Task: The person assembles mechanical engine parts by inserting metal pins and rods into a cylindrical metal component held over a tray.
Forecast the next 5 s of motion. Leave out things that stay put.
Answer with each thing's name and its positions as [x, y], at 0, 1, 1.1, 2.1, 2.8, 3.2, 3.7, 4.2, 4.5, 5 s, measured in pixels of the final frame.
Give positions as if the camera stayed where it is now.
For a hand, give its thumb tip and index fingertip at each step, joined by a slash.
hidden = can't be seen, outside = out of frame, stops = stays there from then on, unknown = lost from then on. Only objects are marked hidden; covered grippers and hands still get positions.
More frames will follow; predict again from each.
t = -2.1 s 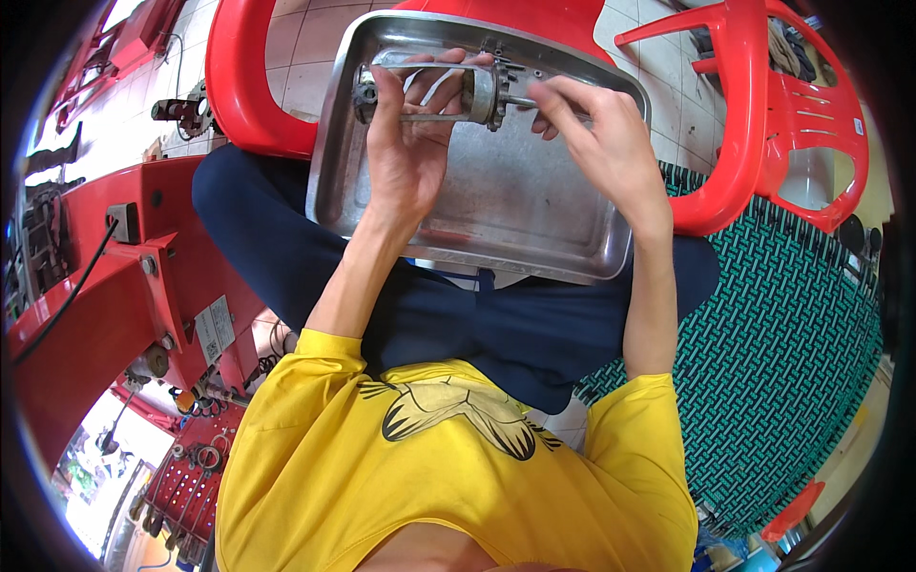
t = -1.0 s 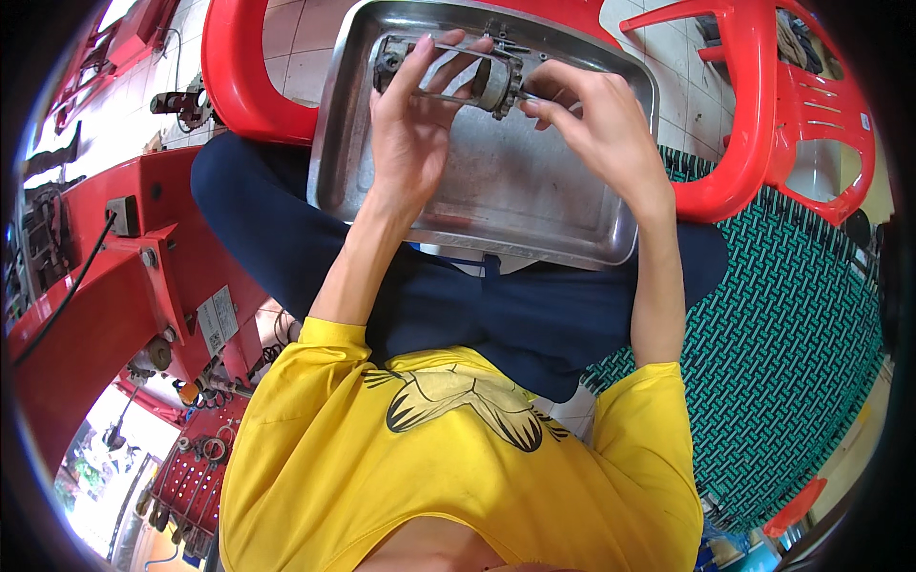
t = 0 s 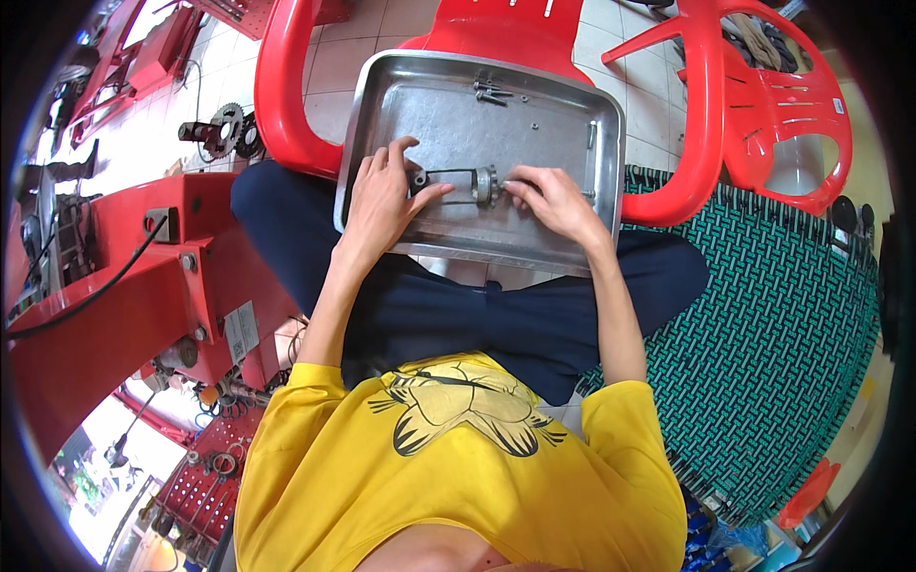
long thin metal rod: [544, 190] [545, 200] [542, 203] [542, 199] [543, 199] [537, 198] [537, 198] [535, 203] stops
left hand: [442, 187]/[414, 143] [455, 211]/[456, 171] [454, 213]/[457, 172] [412, 208]/[427, 155] [407, 209]/[433, 151] stops
right hand: [510, 186]/[506, 186] [516, 199]/[521, 197] [514, 199]/[520, 196] [510, 192]/[517, 191] [514, 188]/[522, 186] [508, 191]/[513, 185] [507, 194]/[510, 186] [504, 200]/[512, 194] [509, 204]/[515, 198] [502, 204]/[507, 202]

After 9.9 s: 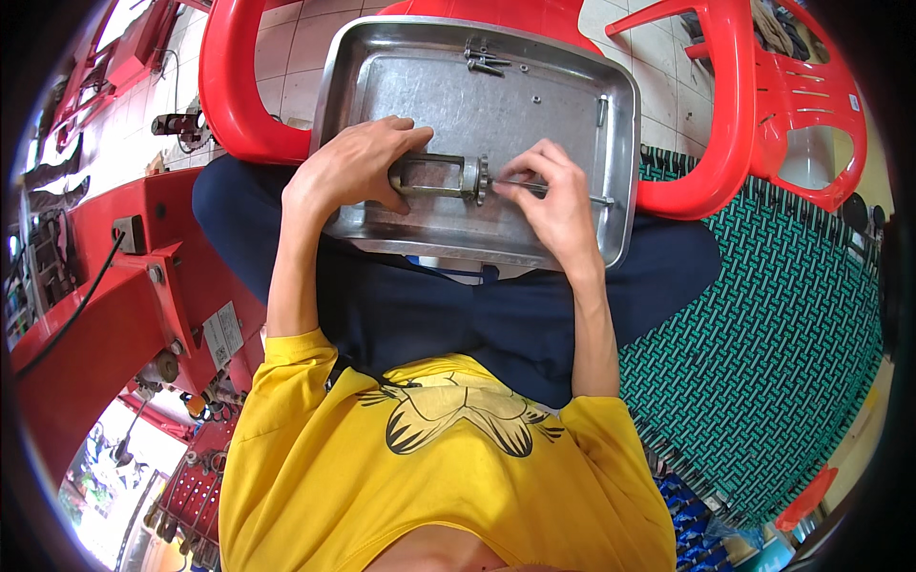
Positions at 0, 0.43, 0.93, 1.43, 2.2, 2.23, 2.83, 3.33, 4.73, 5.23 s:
cylindrical metal cage with gear end: [439, 176] [438, 173] [437, 167] [437, 167] [442, 173] [442, 172] [447, 192] [445, 186] [447, 147] [441, 142]
long thin metal rod: [547, 187] [544, 188] [544, 192] [545, 201] [535, 196] [537, 194] [544, 205] [544, 198] [554, 167] [548, 165]
left hand: [388, 203]/[421, 136] [391, 199]/[419, 133] [416, 188]/[416, 127] [438, 187]/[438, 134] [441, 188]/[429, 146] [442, 187]/[430, 146] [430, 210]/[427, 171] [435, 196]/[421, 166] [446, 169]/[433, 125] [441, 162]/[426, 118]
right hand: [507, 180]/[506, 173] [503, 179]/[513, 180] [509, 160]/[517, 157] [512, 155]/[518, 149] [503, 171]/[510, 174] [504, 170]/[511, 174] [512, 198]/[518, 195] [514, 193]/[520, 191] [519, 160]/[529, 153] [524, 155]/[532, 146]

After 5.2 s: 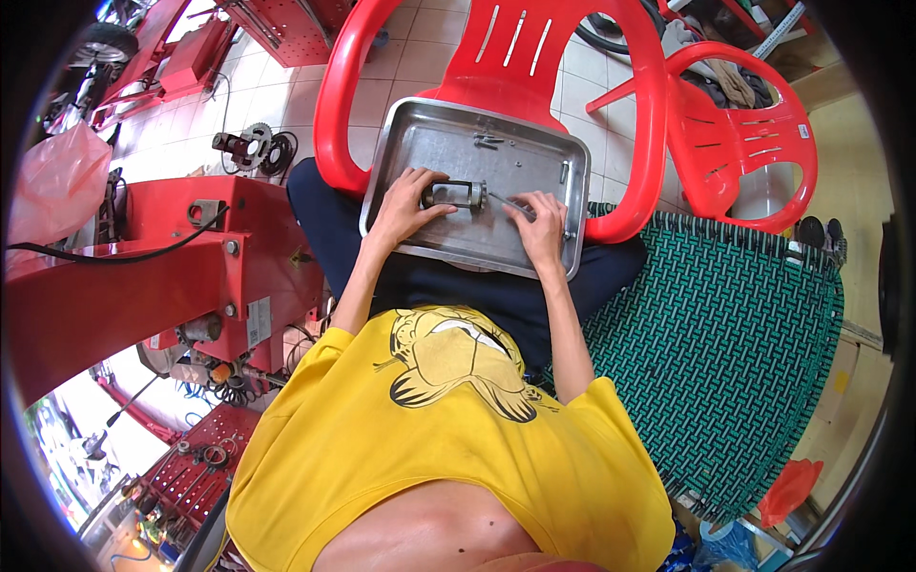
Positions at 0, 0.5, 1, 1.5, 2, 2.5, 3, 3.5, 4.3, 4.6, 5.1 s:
long thin metal rod: [521, 212] [553, 200] [536, 199] [535, 190] stops
left hand: [451, 208]/[443, 177] [451, 205]/[441, 179] [444, 191]/[439, 170] [440, 186]/[433, 168] [436, 181]/[434, 169] [439, 184]/[438, 167] [443, 190]/[441, 171] [541, 276]/[552, 263] [516, 274]/[524, 260] [448, 205]/[430, 170] [439, 211]/[424, 181]
right hand: [507, 207]/[514, 202] [536, 180]/[546, 175] stops

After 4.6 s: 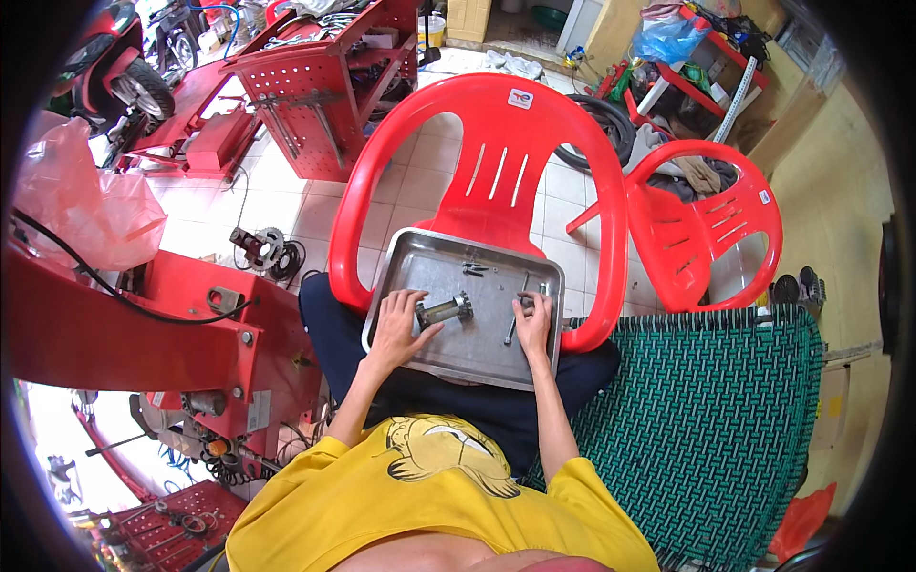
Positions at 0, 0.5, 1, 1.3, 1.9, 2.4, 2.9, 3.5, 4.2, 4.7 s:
right hand: [515, 302]/[522, 292] [515, 302]/[522, 293] [515, 304]/[522, 294] [515, 316]/[520, 305] [518, 446]/[534, 441] [523, 451]/[541, 445] [519, 456]/[536, 454] [524, 454]/[541, 449] [520, 453]/[533, 447] outside

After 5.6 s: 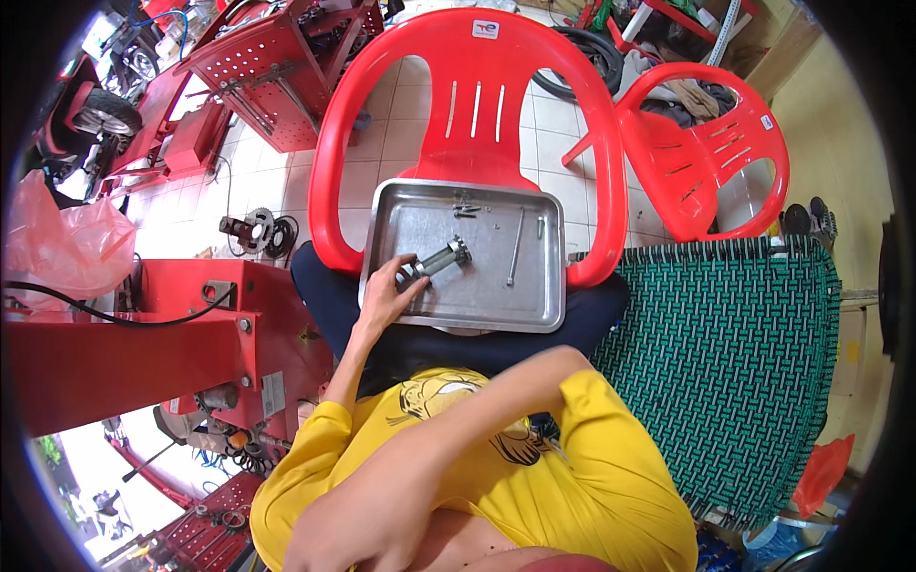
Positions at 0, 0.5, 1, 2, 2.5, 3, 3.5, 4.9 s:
right hand: outside [648, 565]/outside [643, 565]/[632, 565] [650, 411]/[642, 410] [528, 393]/[541, 391] [529, 395]/[540, 404] stops

